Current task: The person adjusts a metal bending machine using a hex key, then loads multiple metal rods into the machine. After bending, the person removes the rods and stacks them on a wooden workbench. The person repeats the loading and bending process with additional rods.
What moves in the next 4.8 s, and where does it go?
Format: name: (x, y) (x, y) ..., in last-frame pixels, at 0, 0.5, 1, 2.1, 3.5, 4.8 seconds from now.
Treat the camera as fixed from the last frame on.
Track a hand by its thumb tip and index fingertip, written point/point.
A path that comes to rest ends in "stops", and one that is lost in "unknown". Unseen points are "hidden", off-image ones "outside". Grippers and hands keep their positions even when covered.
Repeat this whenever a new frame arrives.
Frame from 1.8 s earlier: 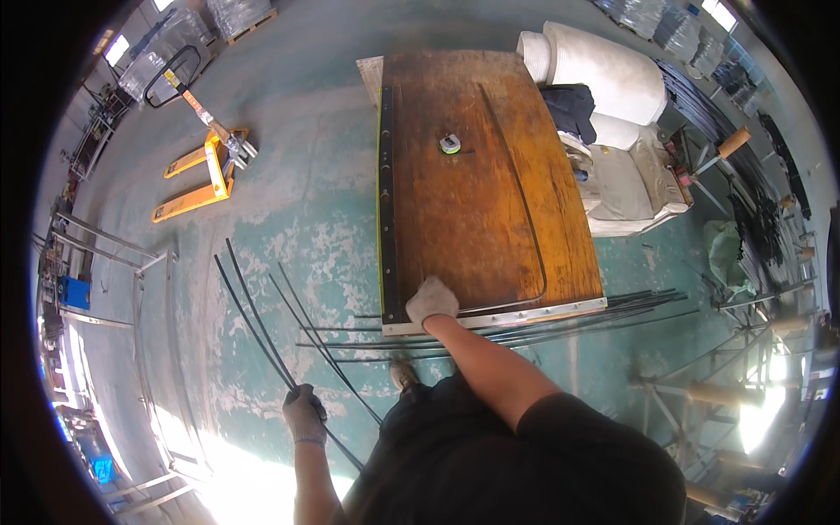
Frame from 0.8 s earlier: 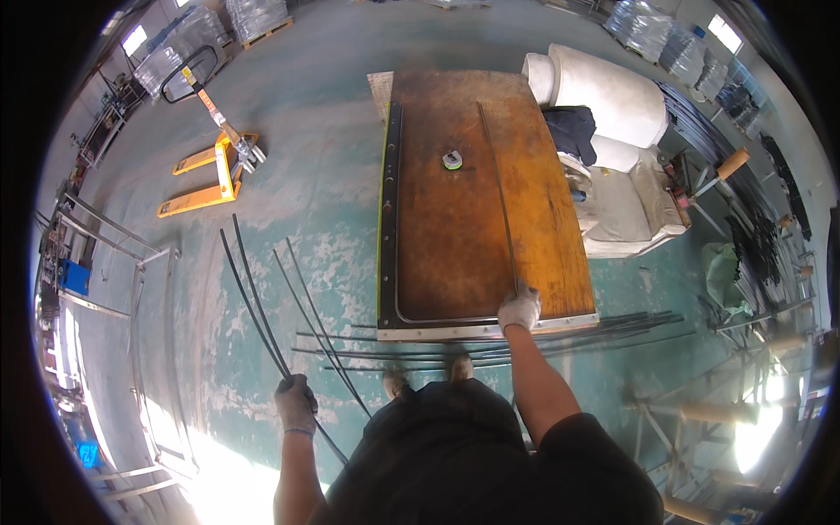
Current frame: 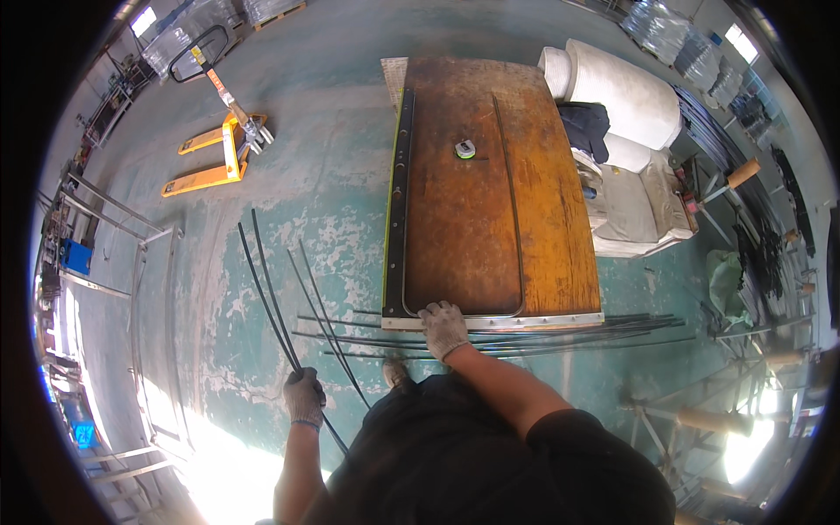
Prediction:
U-shaped bent metal rod: (462, 315) (464, 315) (468, 314) (333, 353) outside hidden
bunch of U-shaped bent metal rods: (303, 383) (303, 384) (303, 391) (295, 351) outside outside
left hand: (311, 369)/(313, 374) (309, 369)/(311, 373) (310, 376)/(312, 382) (261, 234)/(279, 231) (205, 464)/(210, 461) outside
right hand: (425, 322)/(423, 319) (409, 317)/(419, 311) (412, 309)/(416, 305) (338, 376)/(349, 363) (417, 448)/(432, 445) outside

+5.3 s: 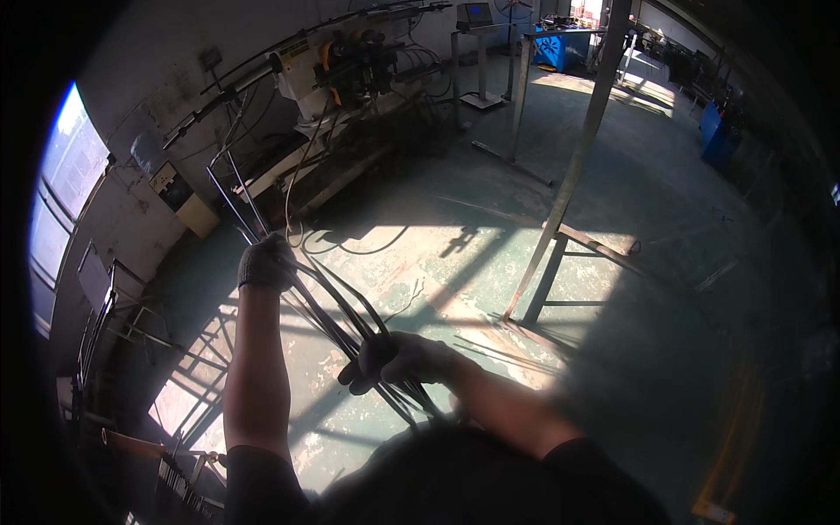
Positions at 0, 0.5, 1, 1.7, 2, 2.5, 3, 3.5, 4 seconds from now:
bunch of U-shaped bent metal rods: (344, 328) (378, 192) (428, 109) (471, 60) (481, 58) (485, 48) (498, 45) (499, 45) (518, 43)
left hand: (276, 237)/(269, 244) (287, 182)/(287, 178) (373, 103)/(381, 108) (461, 54)/(473, 57) (479, 59)/(485, 61) (487, 54)/(491, 53) (490, 38)/(489, 38) (499, 41)/(501, 43) (502, 30)/(507, 32)
right hand: (383, 385)/(353, 372) (444, 179)/(396, 179) (456, 107)/(451, 105) (478, 64)/(480, 69) (486, 52)/(492, 58) (486, 46)/(485, 41) (520, 48)/(524, 54) (504, 46)/(508, 51) (531, 54)/(537, 53)

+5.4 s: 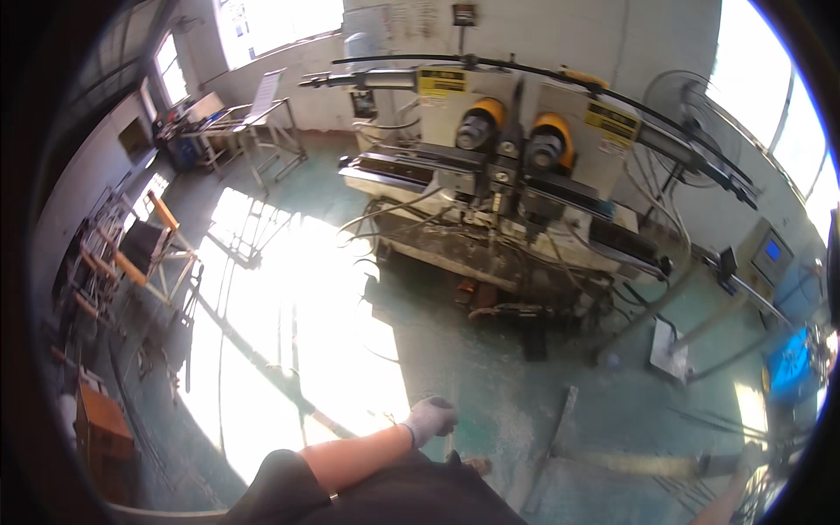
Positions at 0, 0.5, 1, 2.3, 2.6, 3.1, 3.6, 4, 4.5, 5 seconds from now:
left hand: (455, 414)/(454, 411) (308, 388)/(311, 389) (250, 351)/(252, 352) (126, 253)/(126, 253) (115, 246)/(113, 245) (115, 248)/(114, 252) stops
right hand: (747, 449)/(748, 448) (609, 438)/(619, 438) (386, 369)/(393, 371) (227, 269)/(229, 271) (180, 241)/(184, 243) (184, 254)/(192, 254) (164, 248)/(168, 237) (164, 253)/(168, 248) (163, 247)/(168, 245) (160, 241)/(165, 241)

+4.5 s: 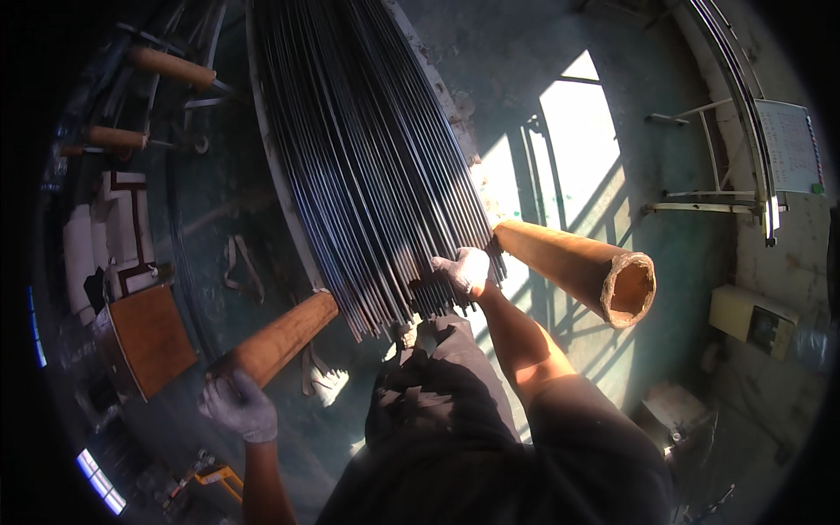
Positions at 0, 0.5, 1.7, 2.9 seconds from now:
bundle of long straight metal rods: (394, 131) (403, 123) (520, 518) outside
left hand: (233, 371)/(230, 382) (233, 361)/(231, 369) (523, 447)/(534, 442) outside
right hand: (437, 260)/(456, 265) (442, 257)/(458, 258) outside outside

